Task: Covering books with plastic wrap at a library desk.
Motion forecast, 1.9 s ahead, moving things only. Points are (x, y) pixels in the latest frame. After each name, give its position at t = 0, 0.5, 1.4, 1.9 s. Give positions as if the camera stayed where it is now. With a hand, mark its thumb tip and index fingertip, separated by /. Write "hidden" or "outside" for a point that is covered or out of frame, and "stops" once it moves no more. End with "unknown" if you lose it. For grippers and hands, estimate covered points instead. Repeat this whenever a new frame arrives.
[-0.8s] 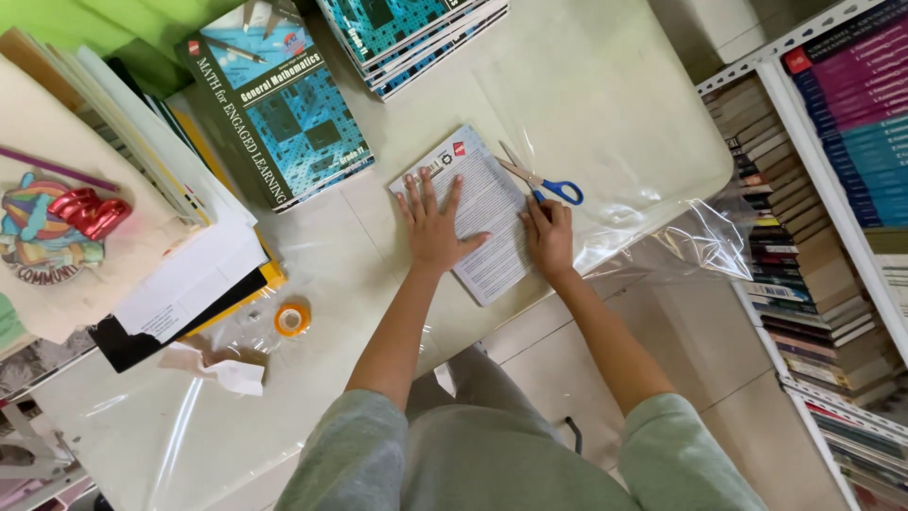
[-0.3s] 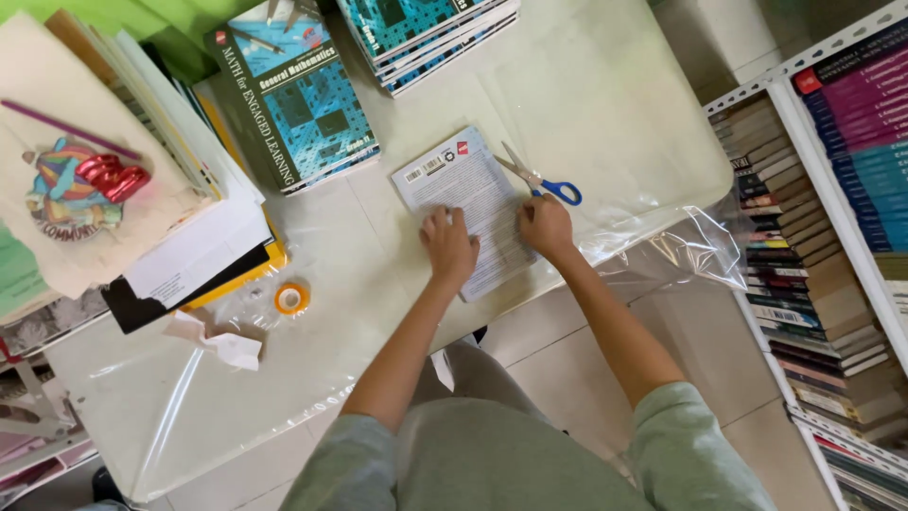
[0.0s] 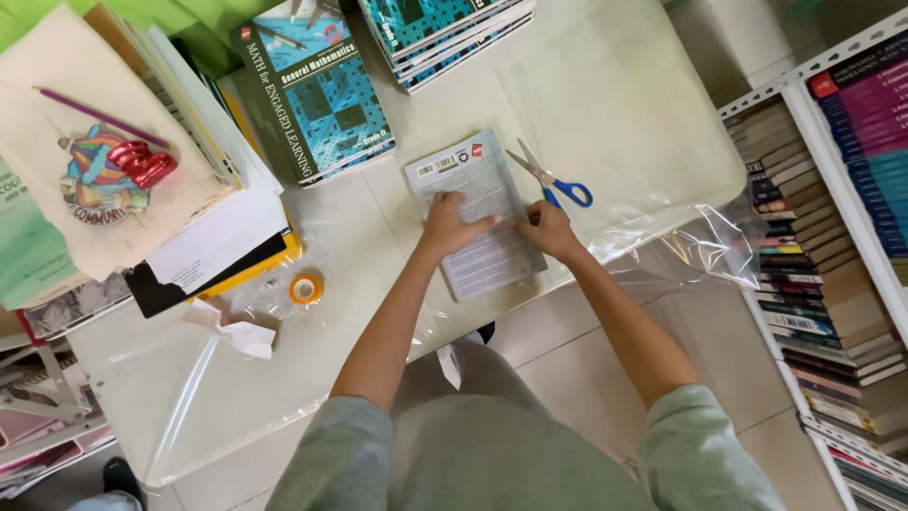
pale gray paperback book: (472, 216) (457, 230) (441, 211) (418, 202)
left hand: (496, 224)/(460, 197) (475, 228)/(472, 229) (407, 194)/(410, 179) (359, 174)/(347, 156)
right hand: (513, 229)/(531, 226) (444, 270)/(466, 245) (509, 241)/(521, 240) (491, 243)/(508, 243)

